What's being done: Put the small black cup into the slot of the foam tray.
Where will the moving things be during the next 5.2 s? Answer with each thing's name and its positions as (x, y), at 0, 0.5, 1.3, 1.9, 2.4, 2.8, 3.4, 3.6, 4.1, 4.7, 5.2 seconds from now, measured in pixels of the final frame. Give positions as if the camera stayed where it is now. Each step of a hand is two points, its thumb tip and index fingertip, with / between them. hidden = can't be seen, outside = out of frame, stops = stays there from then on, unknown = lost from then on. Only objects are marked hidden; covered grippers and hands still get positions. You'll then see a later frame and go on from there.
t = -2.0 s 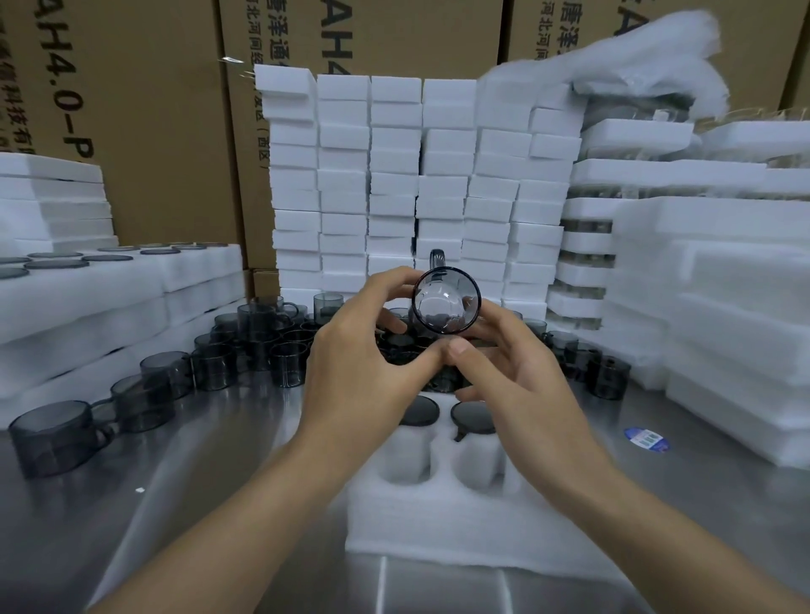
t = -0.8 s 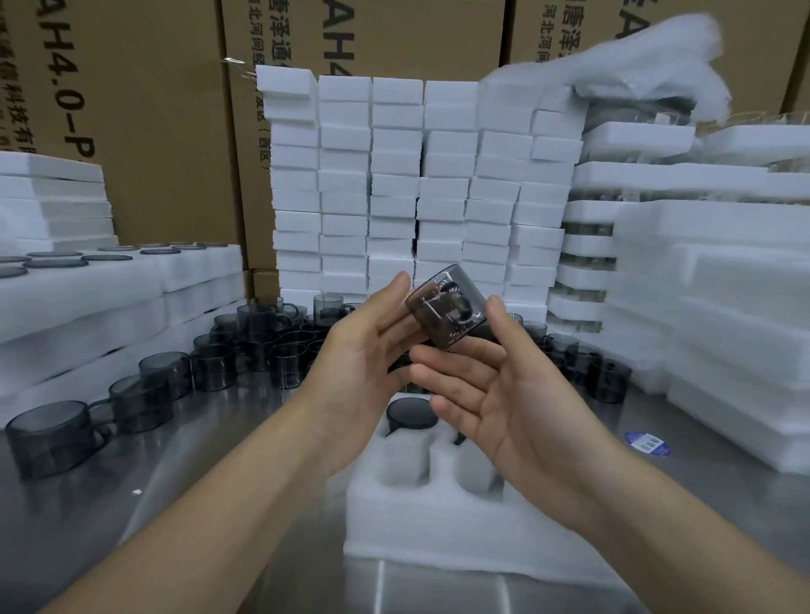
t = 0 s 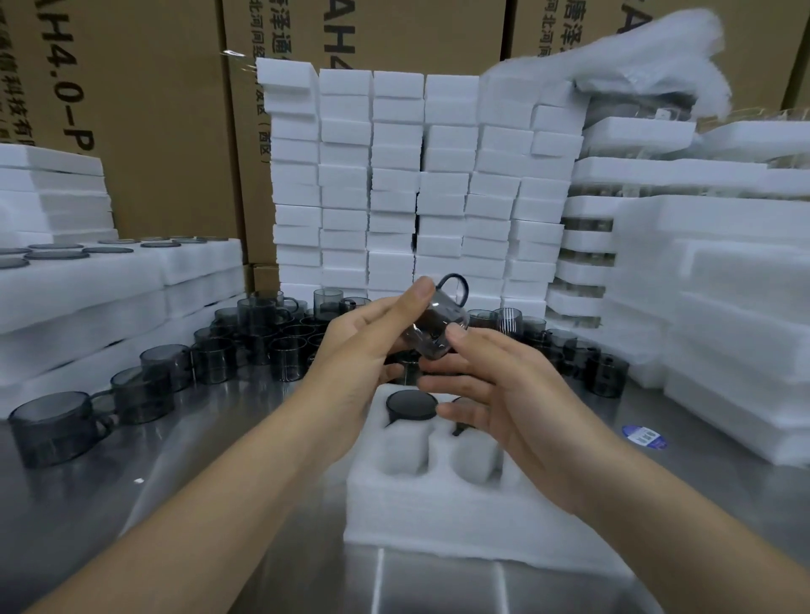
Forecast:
small black glass cup: (435, 323) (480, 368) (501, 435) (505, 478) (501, 484) (504, 485) (545, 439) (547, 440) (547, 440) (547, 440) hidden
small black glass cup: (287, 358) (287, 358) (287, 358) (287, 358) (287, 358) (287, 358) (287, 358) (287, 359) (286, 360) (316, 321) (429, 246)
white foam tray with six slots: (475, 475) (475, 475) (432, 481) (437, 480) (434, 478) (437, 475) (483, 435) (473, 437) stops
left hand: (428, 279)/(440, 307) (504, 404)/(478, 345) (525, 438)/(503, 407) (549, 460)/(529, 406) (520, 469)/(520, 371) (424, 406)/(414, 378) (404, 363)/(395, 358) (323, 348)/(327, 315) (308, 370)/(292, 332) (349, 344)/(331, 284) (452, 285)/(393, 200)
right hand: (452, 320)/(432, 332) (525, 295)/(509, 314) (531, 363)/(510, 379) (534, 366)/(514, 389) (529, 369)/(512, 392) (501, 367)/(509, 417) (519, 365)/(511, 389) (537, 355)/(518, 391) (540, 357)/(519, 387) (541, 319)/(524, 345) (459, 342)/(488, 239)

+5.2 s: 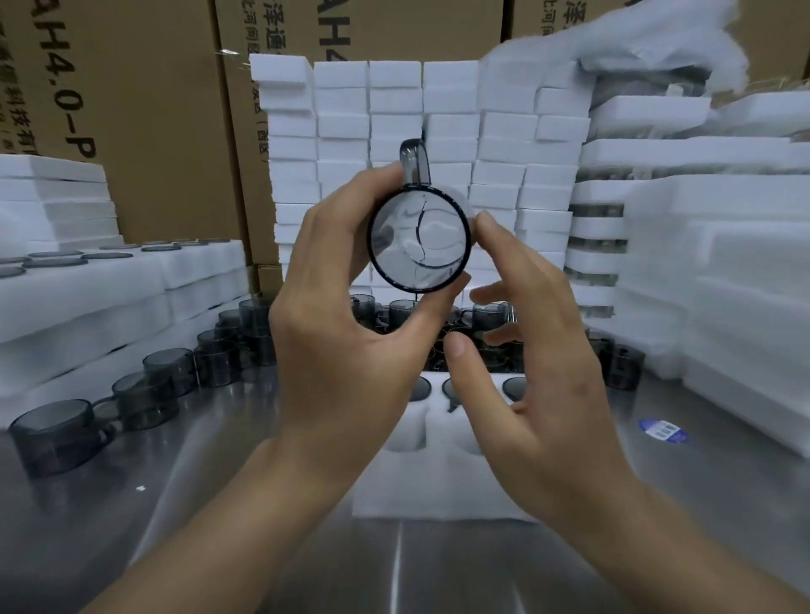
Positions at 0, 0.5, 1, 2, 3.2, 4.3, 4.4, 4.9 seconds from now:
small black glass cup: (420, 238) (428, 242) (436, 262) (476, 287) (453, 304) (445, 330) (446, 338) (469, 341)
left hand: (450, 279)/(383, 190) (414, 228)/(452, 259) (405, 244)/(466, 287) (428, 271)/(453, 280) (426, 278)/(452, 291) (474, 333)/(428, 307) (472, 349)/(438, 309) (489, 374)/(466, 311)
right hand: (460, 339)/(486, 228) (454, 359)/(483, 242) (454, 358)/(487, 241) (507, 294)/(449, 321) (480, 299)/(422, 335) (472, 309)/(460, 311) (460, 321)/(453, 316) (475, 302)/(493, 329)

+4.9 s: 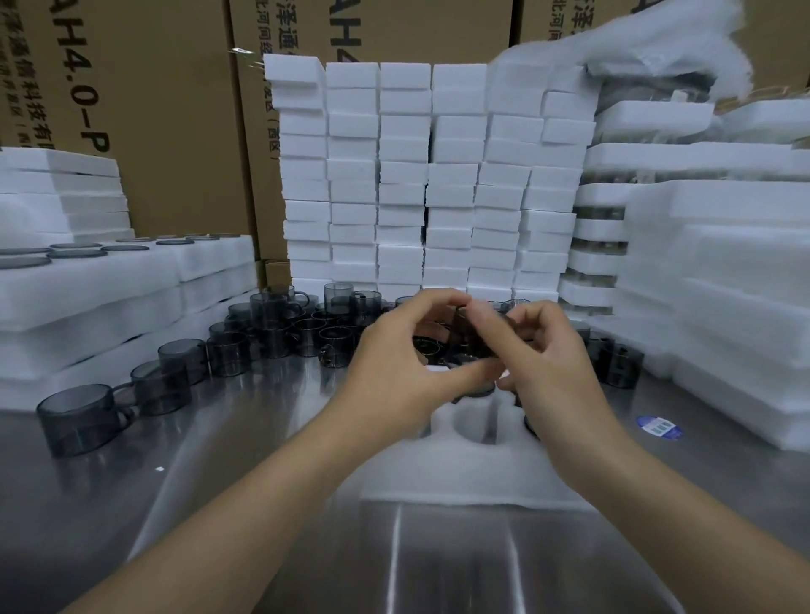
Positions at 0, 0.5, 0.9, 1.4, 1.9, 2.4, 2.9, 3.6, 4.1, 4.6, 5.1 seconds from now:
small black glass cup: (473, 335) (489, 392) (485, 412) (494, 422) (490, 424) stops
small black glass cup: hidden hidden hidden hidden hidden hidden hidden (268, 318) (344, 299) (407, 227) (404, 223)
left hand: (493, 366)/(471, 306) (498, 389)/(508, 365) (489, 427)/(499, 374) (555, 446)/(539, 350) (568, 506)/(538, 375) (418, 343)/(422, 358) (315, 352)/(307, 317) (291, 323)/(280, 310) (374, 302)/(323, 273) (455, 239)/(377, 179) (455, 241)/(381, 184)
right hand: (481, 297)/(497, 324) (565, 297)/(535, 323) (565, 298)/(535, 326) (555, 302)/(529, 329) (558, 302)/(530, 328) (557, 375)/(551, 401) (548, 386)/(554, 417) (545, 385)/(543, 409) (549, 387)/(555, 417) stops

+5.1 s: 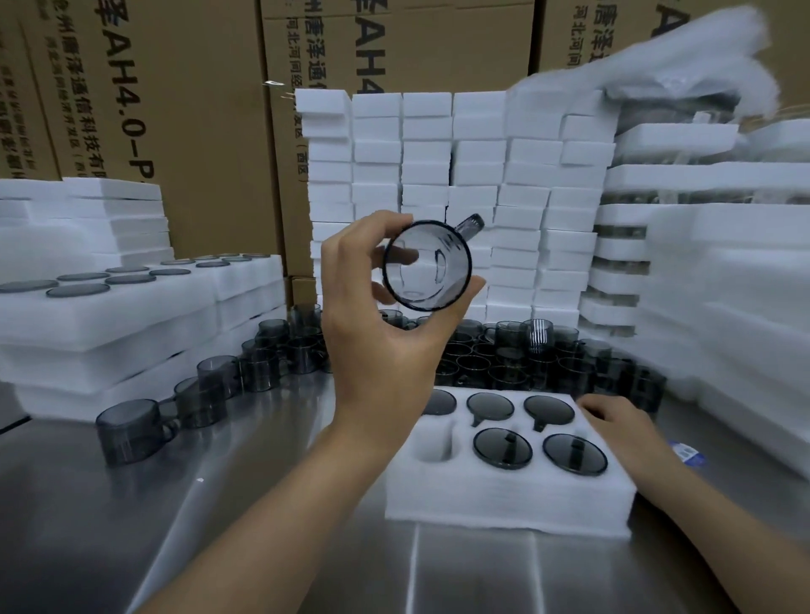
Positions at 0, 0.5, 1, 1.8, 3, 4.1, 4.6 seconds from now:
small black glass cup: (427, 265) (414, 287) (404, 287) (417, 290) (509, 337) (496, 315) (489, 311)
left hand: (474, 280)/(406, 231) (388, 254)/(452, 302) (379, 259)/(445, 303) (395, 256)/(458, 310) (515, 374)/(497, 301) (481, 349)/(467, 281) (493, 348)/(466, 268)
right hand: (569, 412)/(575, 439) (570, 412)/(572, 438) (570, 412)/(582, 438) (570, 412)/(579, 441) (530, 330)/(498, 345) (528, 310)/(480, 325) (524, 321)/(478, 327)

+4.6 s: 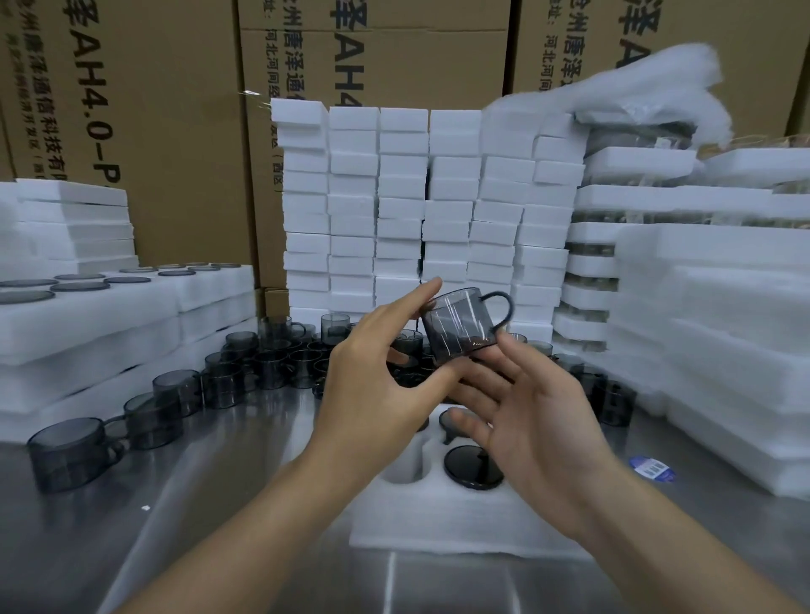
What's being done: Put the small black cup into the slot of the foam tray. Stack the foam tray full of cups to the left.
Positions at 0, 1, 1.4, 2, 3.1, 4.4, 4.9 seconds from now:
small black glass cup: (458, 324) (410, 431) (403, 445) (408, 446) hidden hidden (413, 464)
left hand: (462, 361)/(435, 279) (436, 431)/(432, 407) (424, 460)/(419, 415) (413, 478)/(435, 423) (511, 471)/(490, 410) (500, 433)/(493, 387) (414, 416)/(365, 433)
right hand: (494, 334)/(448, 340) (530, 345)/(521, 349) (533, 369)/(526, 369) (530, 374)/(520, 376) (530, 380)/(516, 384) (533, 382)/(524, 394) unknown

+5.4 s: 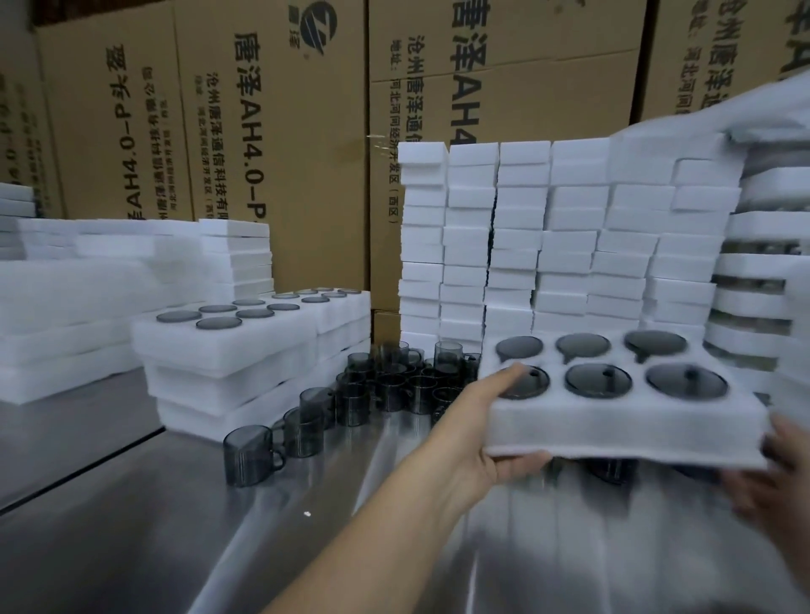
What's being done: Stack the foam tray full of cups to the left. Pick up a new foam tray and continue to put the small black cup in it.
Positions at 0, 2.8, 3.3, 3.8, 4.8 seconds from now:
white foam tray with six slots: (614, 399) hidden hidden (328, 269) (328, 269)

